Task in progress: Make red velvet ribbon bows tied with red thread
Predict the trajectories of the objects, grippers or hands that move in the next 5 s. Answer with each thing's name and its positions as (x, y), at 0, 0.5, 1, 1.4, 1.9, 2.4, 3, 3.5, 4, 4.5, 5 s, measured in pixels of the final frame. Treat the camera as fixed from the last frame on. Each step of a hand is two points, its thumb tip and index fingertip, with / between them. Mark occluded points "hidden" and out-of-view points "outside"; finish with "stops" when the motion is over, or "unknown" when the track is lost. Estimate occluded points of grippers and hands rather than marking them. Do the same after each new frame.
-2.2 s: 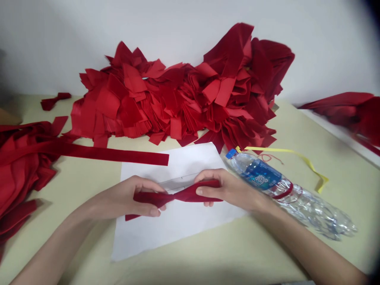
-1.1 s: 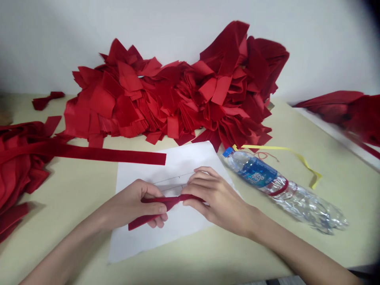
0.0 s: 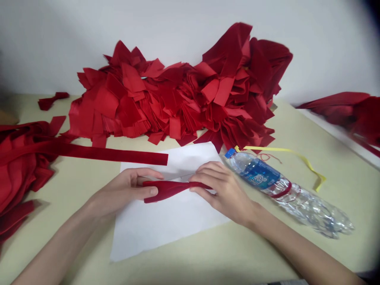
red velvet bow, already tied: (187, 185) (180, 180) (176, 173) (179, 171) (181, 169) (180, 168) (179, 167) (179, 168) (179, 167) (302, 122) (351, 156)
long red velvet ribbon strip: (97, 154) (97, 154) (97, 154) (97, 154) (97, 154) (97, 154) (97, 154) (97, 154) (97, 154) (90, 153) (93, 157)
left hand: (160, 188)/(164, 177) (153, 181)/(154, 179) (148, 177)/(151, 169) (155, 178)/(153, 173) (153, 176)/(150, 168) (150, 174)/(147, 167) (148, 175)/(148, 167) (148, 176)/(148, 168) (149, 176)/(148, 168) (84, 149)/(96, 139) (86, 144)/(85, 146)
right hand: (191, 188)/(190, 184) (201, 182)/(194, 173) (205, 171)/(201, 155) (207, 163)/(206, 152) (210, 163)/(207, 153) (212, 159)/(209, 153) (210, 158)/(207, 153) (210, 158)/(207, 153) (187, 169)/(179, 159) (302, 123)/(295, 121) (311, 138)/(308, 136)

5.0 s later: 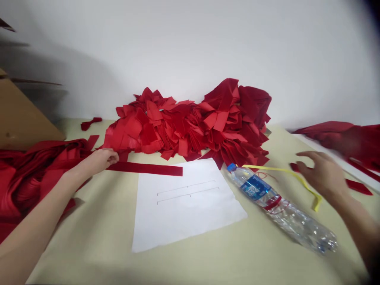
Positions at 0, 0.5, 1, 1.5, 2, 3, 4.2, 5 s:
long red velvet ribbon strip: (122, 166) (155, 158) (167, 166) (185, 197) (233, 186) (201, 182) (189, 182) (195, 185)
plastic water bottle wound with red thread: (275, 204) (254, 207) (283, 177) (282, 180) stops
left hand: (119, 156)/(118, 158) (151, 159)/(153, 159) (168, 165)/(172, 164) (192, 190)/(199, 183) (137, 178)/(130, 183) (141, 178)/(139, 186) (182, 179)/(188, 180) (180, 182)/(182, 177)
right hand: (294, 160)/(292, 158) (232, 191)/(234, 168) (267, 181)/(259, 161) (199, 208)/(189, 180) (240, 185)/(230, 181) (255, 187)/(255, 189) (193, 189)/(182, 176) (204, 183)/(205, 185)

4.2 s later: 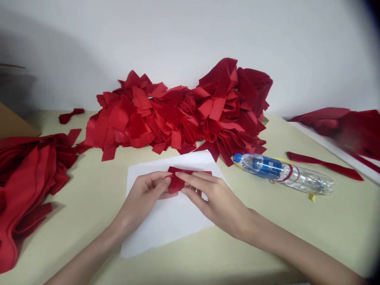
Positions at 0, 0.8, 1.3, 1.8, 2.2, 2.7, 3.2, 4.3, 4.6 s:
long red velvet ribbon strip: (181, 179) (188, 181) (186, 181) (170, 195) (180, 172) (181, 168) (180, 169) (179, 171) (184, 184)
white paper sheet with measuring lines: (178, 200) (178, 200) (178, 200) (178, 200) (178, 200) (178, 200) (178, 200) (179, 191) (179, 190)
left hand: (174, 176)/(180, 177) (172, 180)/(174, 173) (172, 186)/(179, 177) unknown
right hand: (186, 187)/(174, 172) (198, 179)/(200, 181) (196, 170)/(196, 171) (215, 204)/(205, 201) (214, 169)/(212, 167) (217, 160)/(220, 159) (214, 159)/(220, 161) (213, 161)/(218, 163) (183, 191)/(185, 183)

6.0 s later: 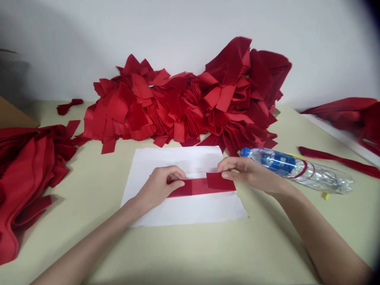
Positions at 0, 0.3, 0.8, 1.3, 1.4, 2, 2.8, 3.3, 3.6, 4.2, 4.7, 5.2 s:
long red velvet ribbon strip: (196, 186) (192, 185) (186, 187) (188, 187) (188, 187) (188, 187) (189, 186) (188, 188) (188, 189) (188, 172) (186, 188) (187, 192)
left hand: (183, 182)/(186, 180) (181, 182)/(185, 179) (179, 176)/(185, 182) (182, 180)/(185, 182) (182, 181)/(185, 182) (182, 183)/(185, 183) (182, 183)/(183, 182) (184, 183)/(184, 182) (184, 184)/(184, 186) (182, 174)/(184, 182) (180, 189)/(183, 194) (183, 195)/(184, 202)
right hand: (221, 174)/(218, 173) (205, 176)/(202, 176) (192, 180)/(189, 179) (195, 180)/(192, 181) (195, 180)/(192, 180) (195, 180)/(192, 180) (202, 166)/(197, 166) (191, 187)/(192, 183) (191, 185)/(189, 185) (196, 176)/(197, 181) (194, 190)/(194, 194) (190, 195)/(191, 199)

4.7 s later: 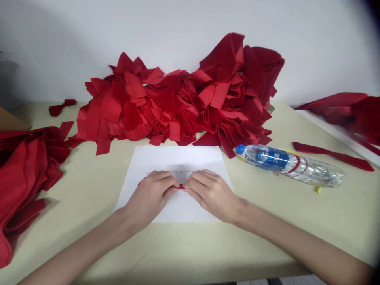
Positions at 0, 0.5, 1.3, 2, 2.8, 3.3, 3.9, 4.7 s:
left hand: (176, 188)/(179, 193) (179, 194)/(180, 201) (175, 180)/(179, 192) (176, 180)/(178, 187) (173, 191)/(178, 194) (177, 186)/(176, 192) (179, 181)/(179, 186) (177, 187)/(177, 196)
right hand: (190, 188)/(189, 192) (186, 193)/(187, 198) (186, 186)/(184, 188) (188, 184)/(184, 186) (190, 191)/(188, 193) (185, 188)/(187, 189) (187, 180)/(184, 183) (190, 187)/(192, 190)

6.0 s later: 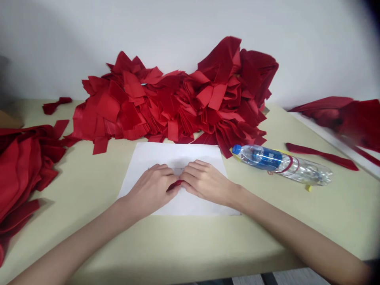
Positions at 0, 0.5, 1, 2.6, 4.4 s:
long red velvet ribbon strip: (179, 183) (171, 177) (177, 189) (172, 193) (150, 194)
left hand: (178, 182)/(177, 187) (172, 176)/(172, 182) (175, 188)/(176, 194) (173, 194)/(177, 191) (146, 193)/(156, 191)
right hand: (182, 181)/(184, 180) (207, 157)/(202, 145) (186, 170)/(183, 177) (270, 164)/(269, 152) (266, 155)/(281, 137)

